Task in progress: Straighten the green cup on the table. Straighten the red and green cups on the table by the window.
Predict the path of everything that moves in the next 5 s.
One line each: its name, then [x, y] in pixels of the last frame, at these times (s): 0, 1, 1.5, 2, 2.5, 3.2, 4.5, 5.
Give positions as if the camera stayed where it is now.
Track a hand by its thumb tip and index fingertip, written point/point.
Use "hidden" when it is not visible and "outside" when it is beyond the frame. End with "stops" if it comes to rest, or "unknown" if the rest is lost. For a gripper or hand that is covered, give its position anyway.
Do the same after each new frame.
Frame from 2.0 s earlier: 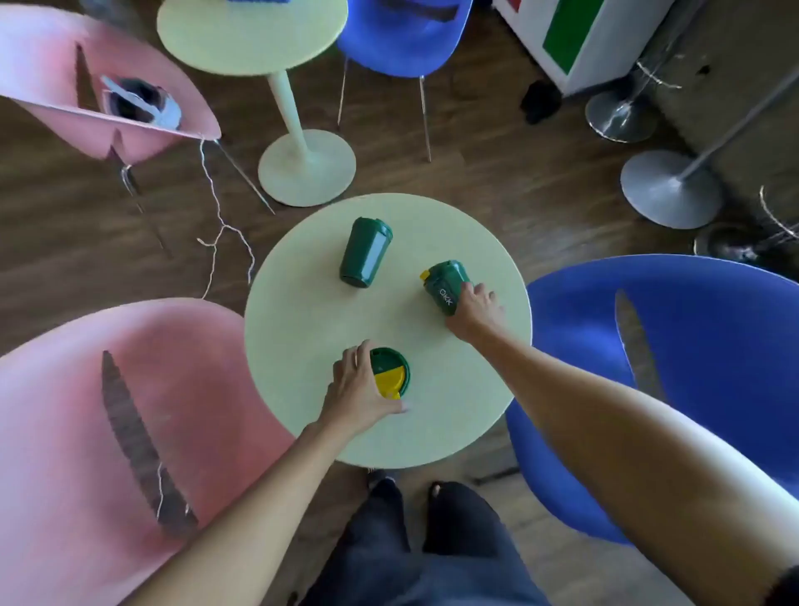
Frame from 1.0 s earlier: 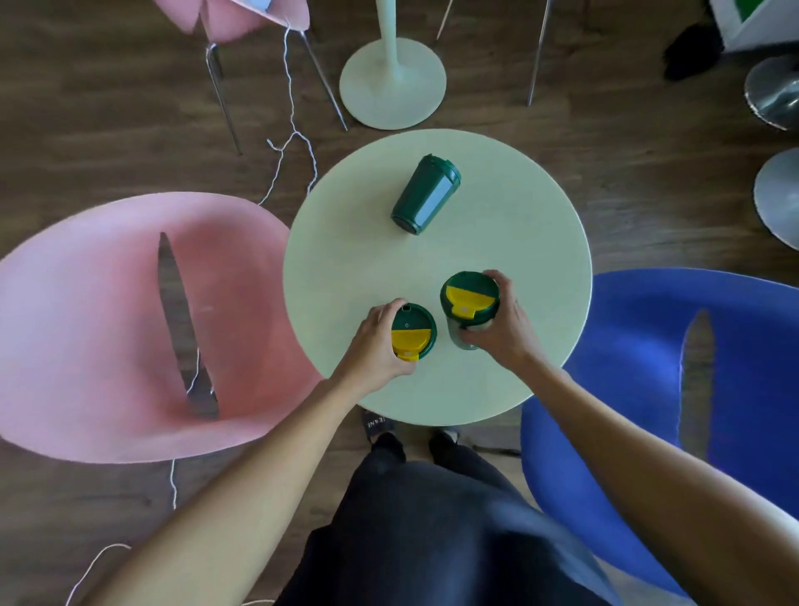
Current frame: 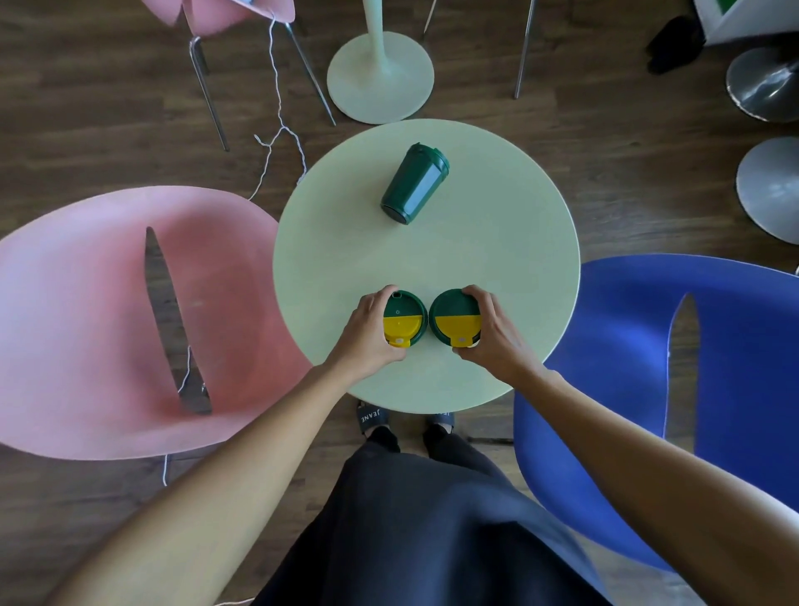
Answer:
green cup with yellow lid flap: [402, 320] [400, 316] [397, 309] [395, 309] [397, 310] [397, 313] [406, 335] hidden
green cup with yellow lid flap: [415, 182] [415, 182] [411, 181] [416, 193] [424, 234] [428, 257] stops
left hand: [404, 352]/[396, 288] [408, 320]/[401, 288] [398, 320]/[398, 292] [396, 319]/[396, 292] [399, 316]/[398, 290] [399, 318]/[392, 296] [483, 280]/[488, 277] outside
right hand: [456, 351]/[466, 292] [456, 280]/[461, 272] [407, 154]/[438, 156] [408, 201]/[436, 169] [417, 261]/[427, 207] [427, 261]/[413, 234] [542, 283]/[541, 276] outside

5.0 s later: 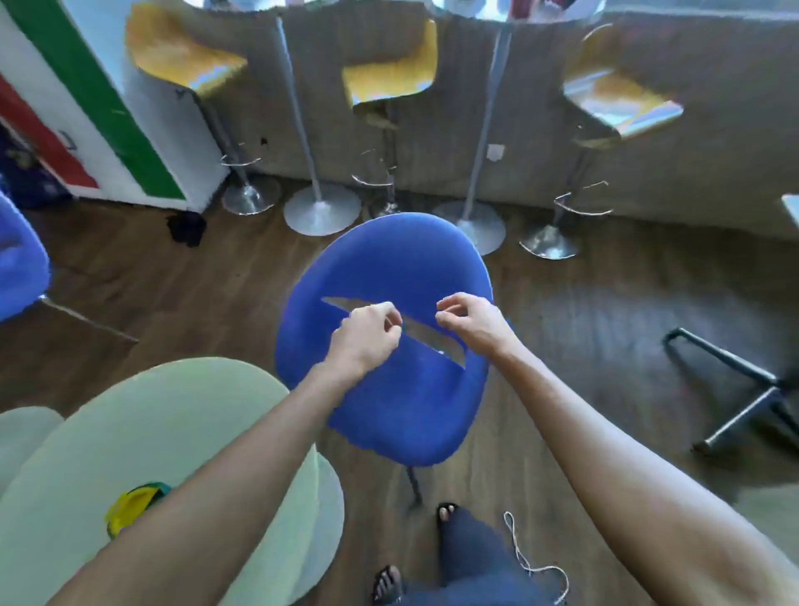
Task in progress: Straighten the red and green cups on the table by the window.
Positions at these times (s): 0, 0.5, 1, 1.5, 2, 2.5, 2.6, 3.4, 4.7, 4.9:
left hand: [394, 327]/[400, 324] [588, 184]/[592, 185] [602, 9]/[600, 13] outside outside outside outside outside stops
right hand: [440, 315]/[435, 310] [629, 181]/[622, 177] [631, 13]/[626, 13] outside outside outside outside outside outside outside

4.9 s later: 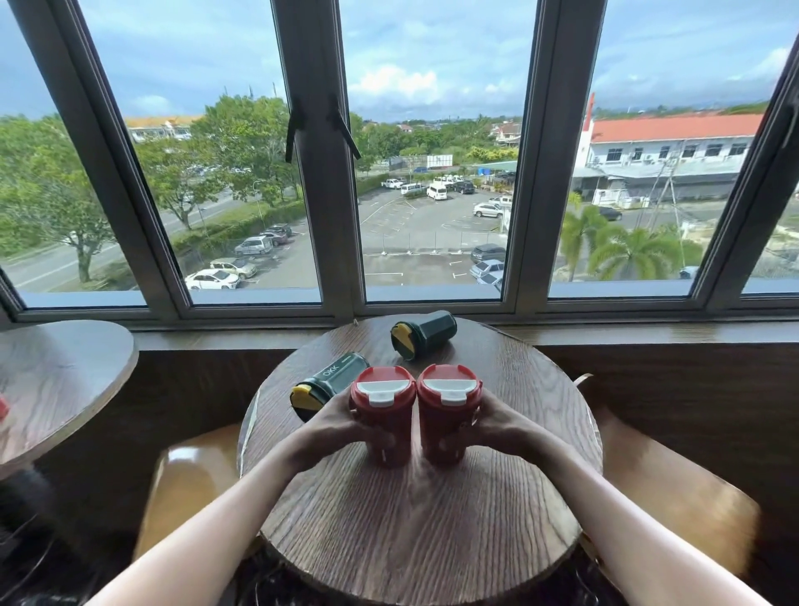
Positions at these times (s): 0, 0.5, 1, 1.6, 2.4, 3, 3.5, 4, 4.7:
green cup with yellow lid flap: [327, 385] [327, 385] [327, 385] [333, 382] [363, 355] [363, 359] [380, 354] stops
left hand: [390, 446]/[391, 391] [387, 445]/[390, 391] [330, 383]/[347, 368] [353, 397]/[317, 378] [375, 335]/[356, 329] [363, 341]/[369, 325] [378, 344]/[384, 326] [379, 348]/[386, 328] [377, 348]/[379, 334]
right hand: [443, 452]/[439, 389] [444, 453]/[437, 394] [469, 357]/[465, 357] [415, 357]/[412, 346] [396, 376]/[399, 370] [440, 379]/[430, 371] [442, 382]/[430, 375] [439, 382]/[431, 376] [405, 328]/[411, 318]

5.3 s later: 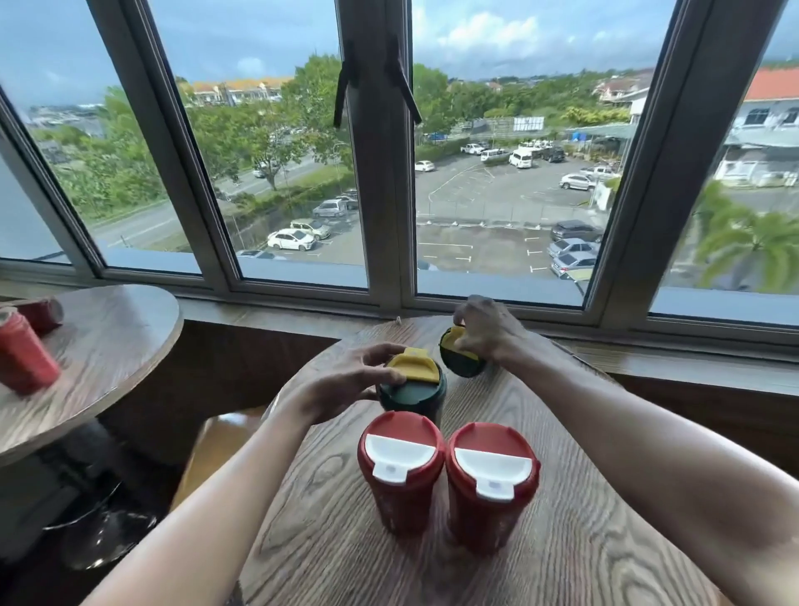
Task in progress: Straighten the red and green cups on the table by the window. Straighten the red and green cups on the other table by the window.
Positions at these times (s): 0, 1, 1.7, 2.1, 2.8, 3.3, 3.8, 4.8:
green cup with yellow lid flap: [466, 350] [486, 387] [484, 391] [484, 392] hidden hidden hidden hidden
left hand: [405, 380]/[414, 355] [404, 383]/[417, 355] [406, 382]/[415, 353] [407, 363]/[407, 347] [11, 414]/[19, 414] outside outside outside
right hand: [462, 343]/[464, 335] [491, 356]/[481, 349] [488, 367]/[475, 356] [452, 334]/[457, 333] [82, 362]/[87, 361] outside outside [3, 322]/[21, 313]

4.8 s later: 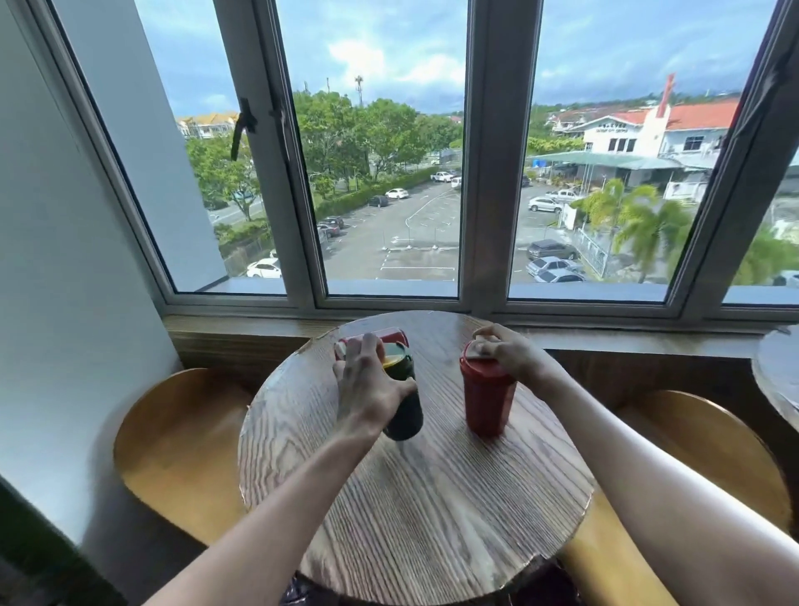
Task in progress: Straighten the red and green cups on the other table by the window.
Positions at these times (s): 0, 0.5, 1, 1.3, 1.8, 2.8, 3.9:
green cup with yellow lid flap: [398, 390] [425, 399] [414, 398] [425, 402] stops
red cup with white lid flap: [488, 389] [488, 389] [484, 382] [456, 353] [447, 363] [447, 357] [448, 354]
red cup with white lid flap: [381, 344] [381, 344] [381, 344] [381, 344] [381, 344] [371, 351] [393, 354]
left hand: [413, 382]/[385, 354] [458, 389]/[423, 356] [444, 408]/[395, 356] [452, 413]/[407, 359] [447, 416]/[405, 361] [376, 377]/[341, 342] [409, 327]/[383, 322]
right hand: [479, 351]/[474, 340] [475, 353]/[470, 338] [485, 356]/[471, 342] [454, 334]/[448, 325] [447, 347]/[442, 338] stops

